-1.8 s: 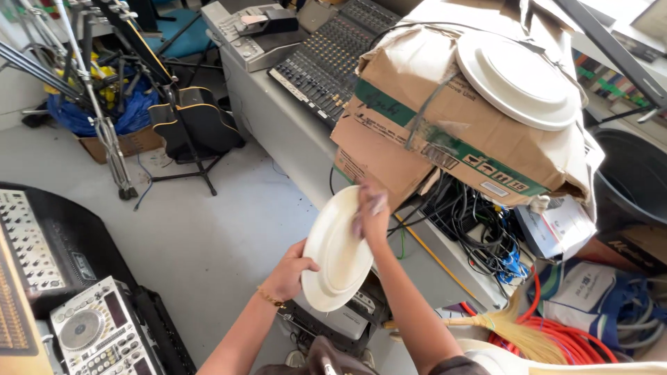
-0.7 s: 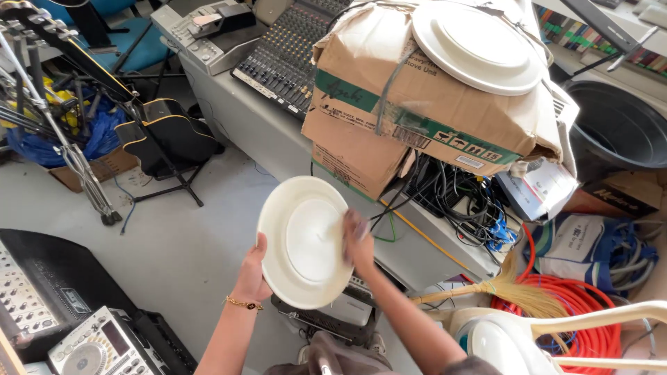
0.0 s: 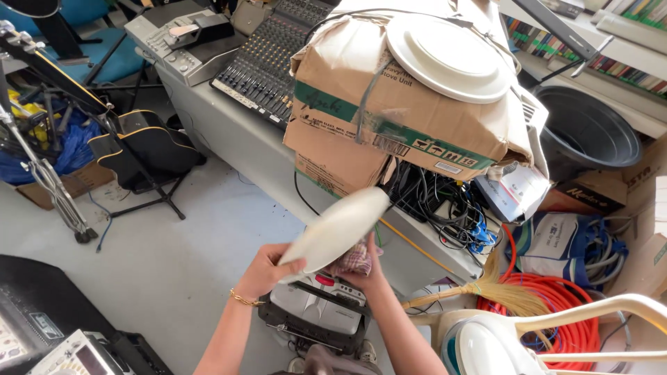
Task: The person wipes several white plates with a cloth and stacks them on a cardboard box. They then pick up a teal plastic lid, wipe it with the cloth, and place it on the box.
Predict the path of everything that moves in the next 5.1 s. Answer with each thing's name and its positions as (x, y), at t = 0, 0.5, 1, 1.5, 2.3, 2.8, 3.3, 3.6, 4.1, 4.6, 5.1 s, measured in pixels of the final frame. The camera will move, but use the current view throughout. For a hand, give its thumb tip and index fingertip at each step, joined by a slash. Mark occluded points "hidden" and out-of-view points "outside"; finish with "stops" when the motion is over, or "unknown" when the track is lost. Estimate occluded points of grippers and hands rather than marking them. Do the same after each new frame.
pink plaid cloth: (354, 260) (379, 236) (340, 229) (343, 231) (550, 42) (476, 33) (515, 68) (601, 142) outside outside outside
white plate: (333, 233) (320, 261) (317, 256) (300, 233) (500, 47) (465, 38) (468, 26) stops
white plate: hidden hidden hidden hidden hidden hidden hidden hidden (521, 354) outside outside
left hand: (304, 266)/(304, 260) (277, 248)/(284, 242) (277, 247)/(285, 243) (271, 249)/(273, 228) (362, 61)/(373, 31) (390, 42)/(395, 33) (428, 70)/(423, 60) (487, 90)/(483, 68) (505, 372)/(510, 371) outside (480, 369)/(477, 370)
right hand: (376, 229)/(339, 231) (363, 242)/(368, 236) (327, 237)/(334, 206) (334, 230)/(351, 204) (521, 50)/(532, 45) (475, 41)/(478, 31) (521, 67)/(533, 58) (617, 143)/(643, 151) outside outside outside

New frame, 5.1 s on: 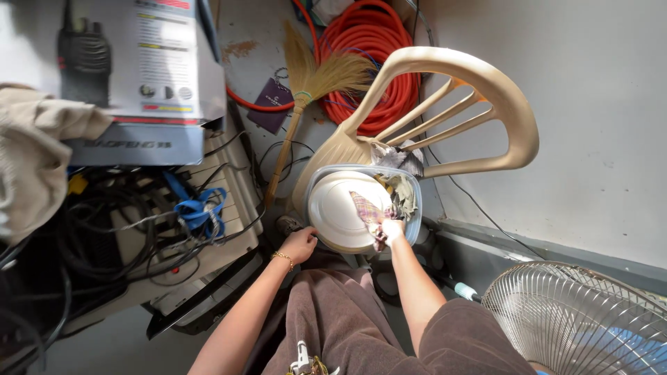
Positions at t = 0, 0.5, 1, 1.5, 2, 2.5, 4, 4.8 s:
pink plaid cloth: (372, 218) (375, 226) outside outside outside outside outside outside
white plate: (349, 208) (316, 235) outside outside outside outside outside outside
left hand: (316, 241)/(318, 235) (264, 272)/(260, 255) outside outside outside outside outside outside
right hand: (370, 221)/(381, 225) (382, 226)/(390, 209) outside/(48, 358) outside outside outside outside outside

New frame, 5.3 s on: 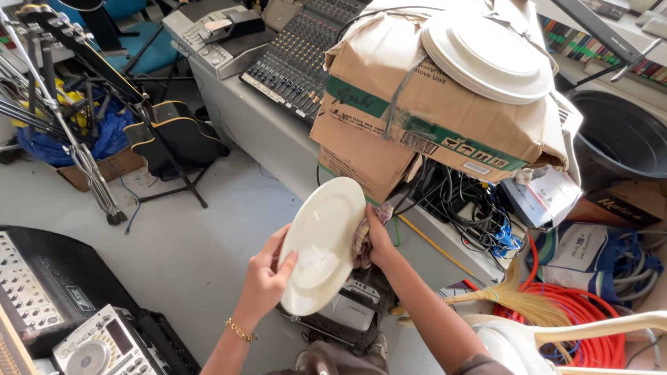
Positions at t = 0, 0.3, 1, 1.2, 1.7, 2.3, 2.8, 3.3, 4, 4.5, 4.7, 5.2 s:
pink plaid cloth: (368, 231) (314, 218) (355, 245) (426, 195) (602, 86) (530, 48) (606, 93) (586, 241) outside outside outside outside
white plate: (323, 246) (345, 267) (351, 236) (357, 255) (521, 68) (488, 40) (482, 41) stops
white plate: (508, 362) (508, 362) (508, 362) (508, 362) (508, 362) (508, 362) (508, 362) (508, 362) (508, 362) outside (514, 373) (527, 351)
left hand: (293, 257)/(292, 226) (313, 266)/(319, 236) (320, 267)/(313, 268) (313, 281)/(324, 281) (428, 55)/(426, 43) (401, 26)/(406, 21) (481, 60)/(483, 33) (524, 90)/(539, 79) outside (473, 373)/(468, 374) (477, 364)/(473, 365) (473, 332)/(458, 328)
right hand: (371, 206)/(354, 216) (329, 214)/(319, 210) (366, 226)/(357, 230) (428, 209)/(421, 203) (572, 81)/(568, 88) (516, 57)/(532, 43) (617, 77)/(637, 80) (613, 253)/(599, 247) outside outside outside outside

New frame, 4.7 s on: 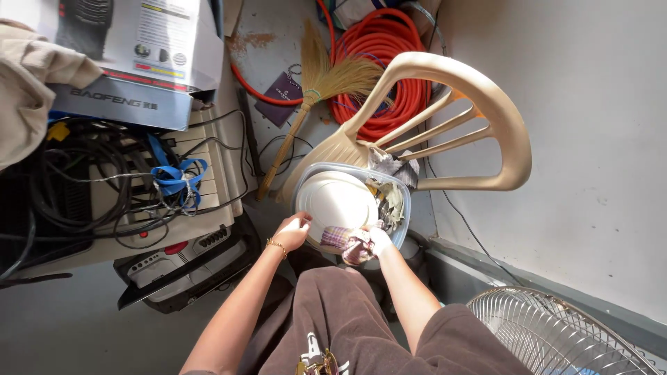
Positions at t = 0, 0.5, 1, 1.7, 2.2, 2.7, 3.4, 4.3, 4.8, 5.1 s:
pink plaid cloth: (349, 244) (376, 235) (124, 297) outside outside outside outside outside outside outside
white plate: (337, 208) (319, 212) (177, 262) outside outside outside outside outside outside outside
left hand: (311, 225)/(313, 221) (282, 219)/(278, 214) (199, 297)/(186, 265) outside outside/(55, 364) outside/(71, 365) outside outside outside outside
right hand: (361, 227)/(360, 230) (371, 224)/(372, 207) (124, 328)/(54, 333) outside outside outside outside outside outside outside/(9, 348)

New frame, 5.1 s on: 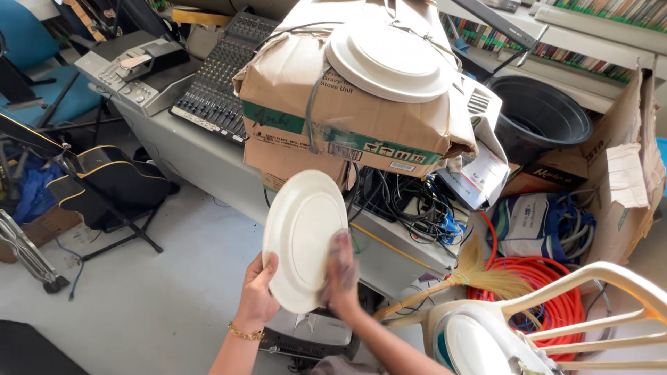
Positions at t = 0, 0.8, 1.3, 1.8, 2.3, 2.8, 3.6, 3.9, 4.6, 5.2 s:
pink plaid cloth: (339, 266) (370, 236) (368, 228) (339, 218) (426, 198) (491, 85) (470, 121) (478, 197) outside outside
white plate: (305, 242) (335, 276) (340, 275) (328, 263) (378, 203) (409, 86) (386, 56) (378, 42) stops
left hand: (272, 256)/(287, 246) (286, 301)/(300, 296) (301, 254)/(305, 242) (286, 246)/(297, 242) (340, 248)/(345, 236) (398, 121)/(422, 114) (399, 93)/(394, 68) (407, 110)/(415, 89) outside (469, 359)/(468, 356)
right hand: (338, 251)/(342, 235) (375, 241)/(357, 244) (361, 228)/(365, 213) (331, 232)/(343, 203) (447, 185)/(424, 175) (471, 87)/(477, 86) (469, 113)/(471, 118) (476, 185)/(502, 192) outside outside

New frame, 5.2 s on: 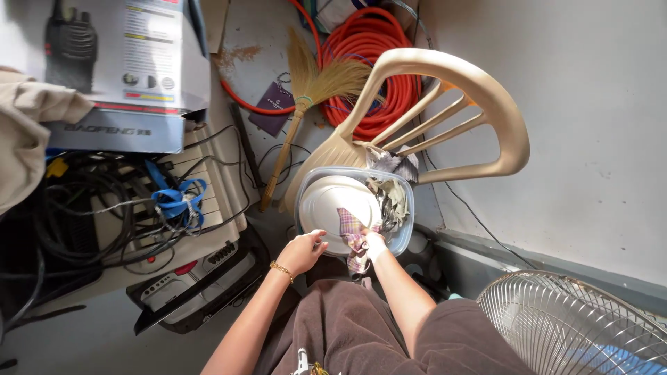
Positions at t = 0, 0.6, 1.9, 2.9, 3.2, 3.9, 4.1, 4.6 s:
pink plaid cloth: (355, 237) (367, 224) outside outside outside outside outside outside
white plate: (339, 216) (307, 232) outside outside outside outside outside outside
left hand: (324, 246)/(325, 235) (264, 260)/(247, 247) outside outside outside outside outside outside
right hand: (355, 231)/(361, 233) (372, 216)/(369, 220) outside outside outside outside outside outside

